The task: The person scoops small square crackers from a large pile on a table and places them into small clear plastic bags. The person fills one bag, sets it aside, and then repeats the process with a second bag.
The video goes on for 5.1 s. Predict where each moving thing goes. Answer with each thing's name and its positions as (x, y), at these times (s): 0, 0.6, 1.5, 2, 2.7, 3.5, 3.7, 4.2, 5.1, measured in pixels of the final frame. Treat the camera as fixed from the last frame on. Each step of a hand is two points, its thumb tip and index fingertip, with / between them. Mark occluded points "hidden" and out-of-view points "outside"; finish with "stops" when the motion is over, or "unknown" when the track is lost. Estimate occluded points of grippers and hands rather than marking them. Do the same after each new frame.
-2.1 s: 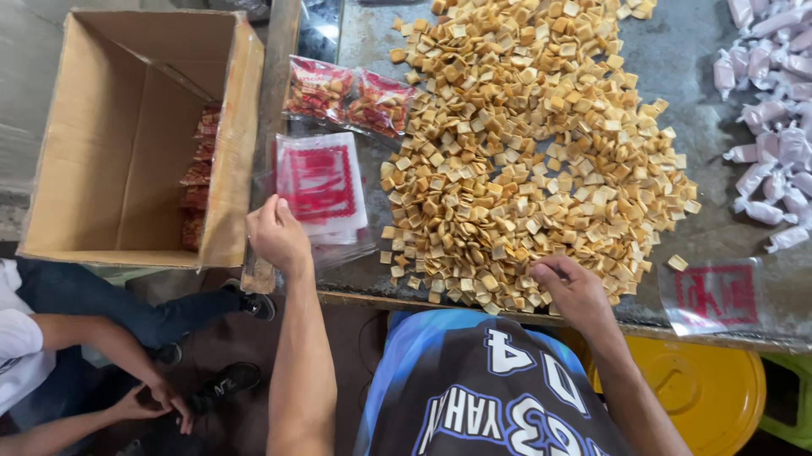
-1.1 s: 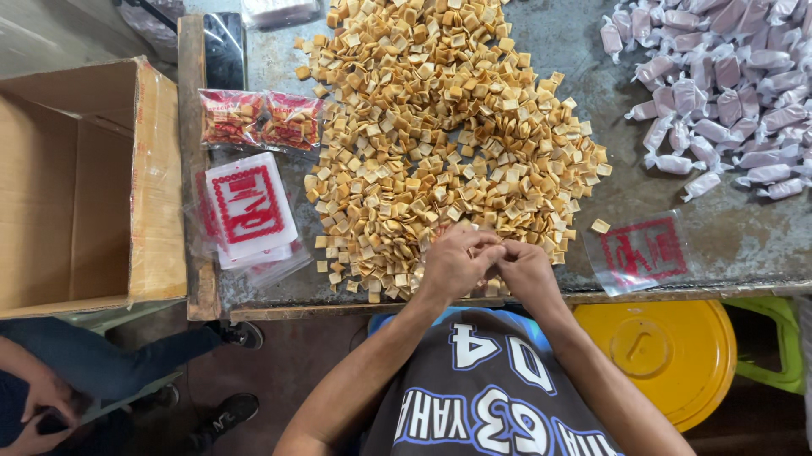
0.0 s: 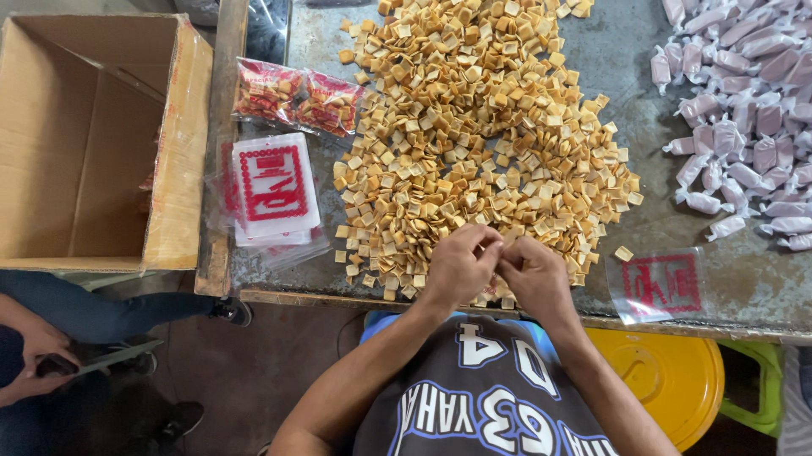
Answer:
clear plastic bag with red print: (492, 263) (497, 253) (515, 232) (502, 248) (511, 234) (518, 238) (518, 240) (518, 247) (503, 252)
handful of square crackers: hidden hidden hidden hidden hidden (378, 230) (379, 232) (359, 229) (362, 214)
left hand: (507, 249)/(506, 244) (508, 239)/(505, 228) (495, 258)/(501, 231) (480, 257)/(501, 206) (405, 237)/(400, 220) (391, 237)/(381, 227) (390, 237)/(386, 227) (354, 211)/(354, 206) (379, 212)/(376, 203)
right hand: (490, 255)/(499, 265) (497, 247)/(496, 245) (539, 225)/(539, 198) (515, 244)/(507, 243) (531, 235)/(514, 235) (535, 237)/(517, 236) (536, 241)/(519, 241) (534, 245)/(517, 246) (522, 248)/(504, 245)

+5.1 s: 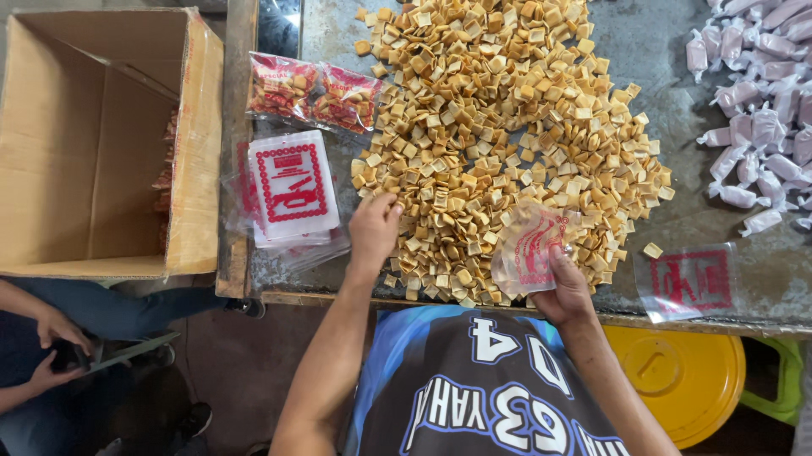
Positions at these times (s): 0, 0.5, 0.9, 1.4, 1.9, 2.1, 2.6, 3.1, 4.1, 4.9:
clear plastic bag with red print: (533, 250) (544, 247) (549, 246) (545, 248) (551, 252) (545, 249) stops
handful of square crackers: (384, 212) (387, 227) (385, 196) (371, 199) (388, 185) (382, 200) (372, 219) (374, 218) (386, 194) (351, 177)
left hand: (402, 209)/(399, 199) (397, 224)/(399, 212) (402, 195)/(396, 185) (386, 191)/(386, 194) (405, 183)/(399, 173) (398, 199)/(393, 191) (383, 212)/(387, 204) (366, 207)/(371, 199) (401, 199)/(396, 190) (360, 161)/(358, 158)
right hand: (553, 246)/(534, 242) (561, 245)/(543, 244) (566, 244)/(546, 243) (562, 245)/(545, 247) (569, 252)/(552, 253) (560, 247)/(544, 244) stops

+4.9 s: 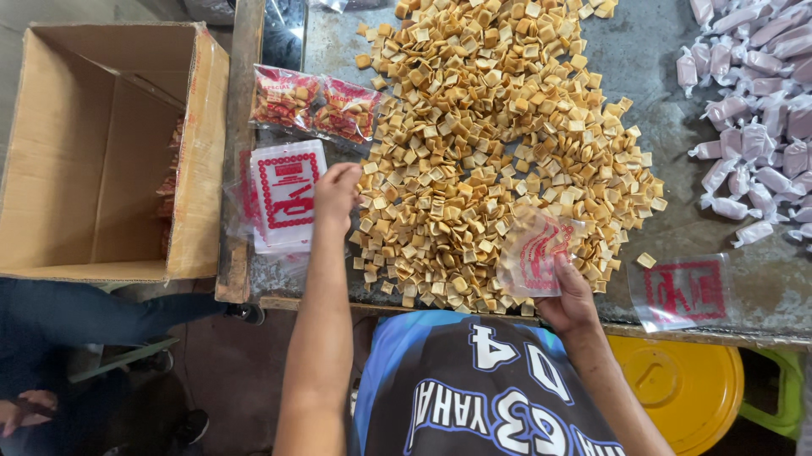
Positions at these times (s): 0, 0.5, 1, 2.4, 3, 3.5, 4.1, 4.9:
clear plastic bag with red print: (540, 255) (541, 259) (540, 255) (529, 251) (543, 271) (520, 258) (555, 280) (572, 285)
handful of square crackers: (349, 185) (374, 163) (347, 193) (405, 227) (499, 263) (528, 257) (555, 270) (571, 280)
left hand: (358, 170)/(357, 166) (385, 164)/(377, 157) (344, 177)/(347, 168) (412, 206)/(414, 204) (498, 270)/(515, 258) (516, 273)/(515, 253) (416, 187)/(419, 180) (403, 209)/(401, 192)
right hand: (558, 255)/(542, 253) (558, 261)/(543, 258) (557, 255)/(540, 252) (549, 251)/(533, 247) (558, 267)/(552, 271) (534, 263)/(531, 264) (567, 263)/(543, 246) (580, 288)/(567, 253)

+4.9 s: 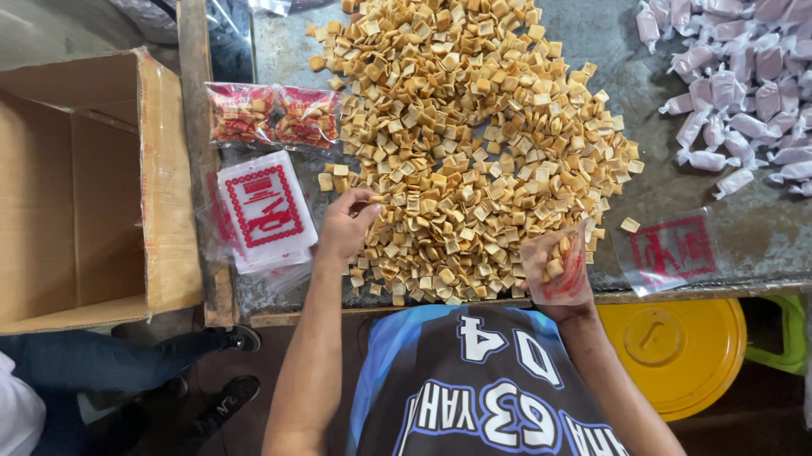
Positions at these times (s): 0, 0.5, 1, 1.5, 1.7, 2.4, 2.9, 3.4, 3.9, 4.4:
clear plastic bag with red print: (557, 265) (583, 274) (586, 270) (580, 272) (581, 279) (577, 281) (582, 275) (574, 279) (567, 284) (560, 279)
handful of square crackers: (556, 260) (581, 270) (587, 265) (580, 268) (580, 274) (578, 275) (582, 271) (573, 272) (565, 278) (558, 272)
handful of square crackers: (373, 200) (412, 212) (428, 190) (405, 209) (413, 201) (409, 212) (444, 189) (393, 192) (388, 173) (352, 184)
left hand: (377, 212)/(373, 195) (402, 191)/(424, 182) (448, 199)/(438, 192) (421, 208)/(417, 202) (414, 172)/(422, 178) (425, 223)/(422, 214) (467, 192)/(459, 192) (391, 187)/(397, 171) (403, 177)/(395, 170) (343, 164)/(351, 156)
right hand: (565, 267)/(549, 233) (611, 263)/(589, 240) (603, 251)/(588, 236) (599, 258)/(584, 242) (593, 254)/(583, 242) (599, 266)/(582, 250) (601, 257)/(579, 239) (590, 255)/(567, 242) (578, 265)/(558, 251) (571, 262)/(554, 246)

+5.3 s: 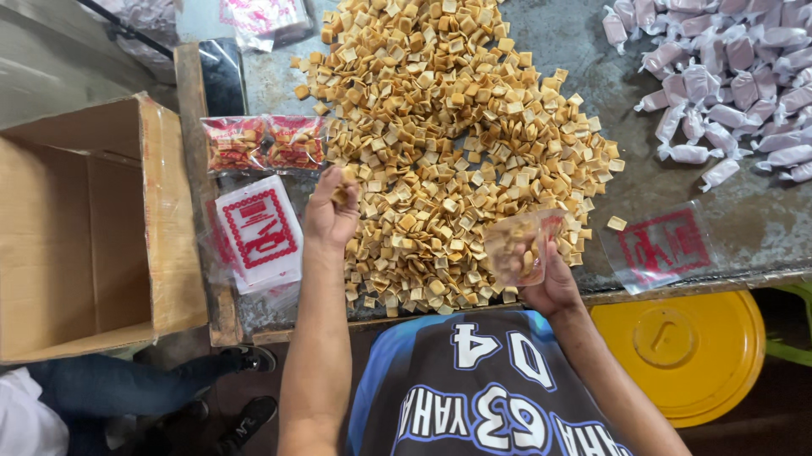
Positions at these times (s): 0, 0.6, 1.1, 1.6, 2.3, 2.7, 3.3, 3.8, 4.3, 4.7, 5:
clear plastic bag with red print: (521, 248) (531, 251) (527, 256) (521, 259) (530, 252) (535, 251) (535, 258) (538, 259) (549, 256) (546, 252) (540, 252)
handful of square crackers: (527, 253) (538, 258) (534, 263) (525, 264) (534, 258) (538, 257) (538, 263) (542, 264) (553, 262) (550, 258) (544, 259)
handful of square crackers: (340, 195) (369, 202) (378, 193) (376, 189) (359, 216) (344, 219) (334, 184) (331, 187) (334, 191) (343, 195) (340, 207)
left hand: (337, 171)/(335, 170) (360, 191)/(365, 180) (364, 187)/(376, 166) (367, 201)/(372, 164) (344, 194)/(355, 185) (305, 199)/(339, 174) (349, 170)/(351, 165) (344, 184)/(343, 178) (343, 185)/(347, 183) (357, 189)/(359, 184) (347, 185)/(344, 184)
right hand: (552, 245)/(529, 233) (560, 248)/(538, 236) (555, 252)/(532, 241) (549, 256)/(525, 244) (557, 249)/(533, 237) (561, 246)/(538, 235) (561, 256)/(537, 242) (563, 261)/(545, 245) (576, 257)/(559, 242) (572, 249)/(552, 237) (566, 249)/(544, 237)

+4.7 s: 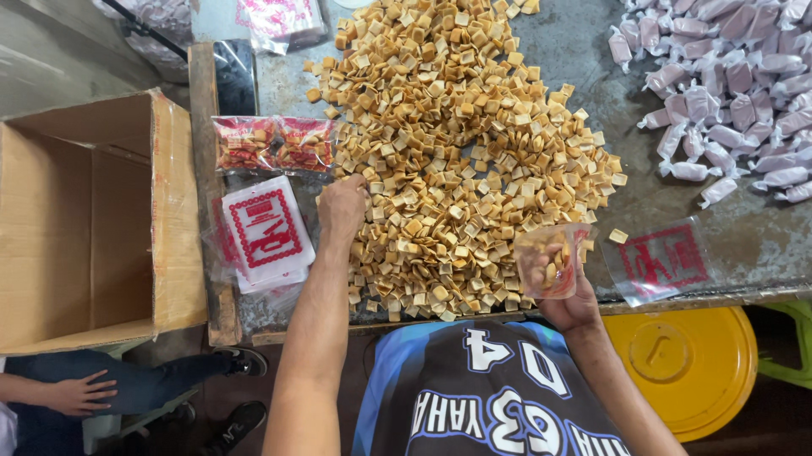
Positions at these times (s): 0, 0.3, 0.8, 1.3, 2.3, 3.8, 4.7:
clear plastic bag with red print: (549, 261) (543, 261) (532, 263) (532, 270) (544, 261) stops
handful of square crackers: (553, 267) (547, 267) (536, 269) (535, 274) (548, 267) stops
handful of square crackers: (350, 198) (348, 209) (342, 203) (354, 208) (324, 201) (358, 203) (339, 190)
left hand: (364, 192)/(366, 188) (356, 188)/(353, 187) (322, 178)/(341, 172) (343, 183)/(354, 187) (306, 177)/(323, 176) (376, 198)/(379, 198) (330, 161)/(342, 162)
right hand: (575, 259)/(555, 246) (569, 259)/(547, 246) (558, 261)/(535, 249) (559, 270)/(536, 256) (571, 258)/(548, 246) (584, 255)/(547, 243) (585, 267)/(554, 257)

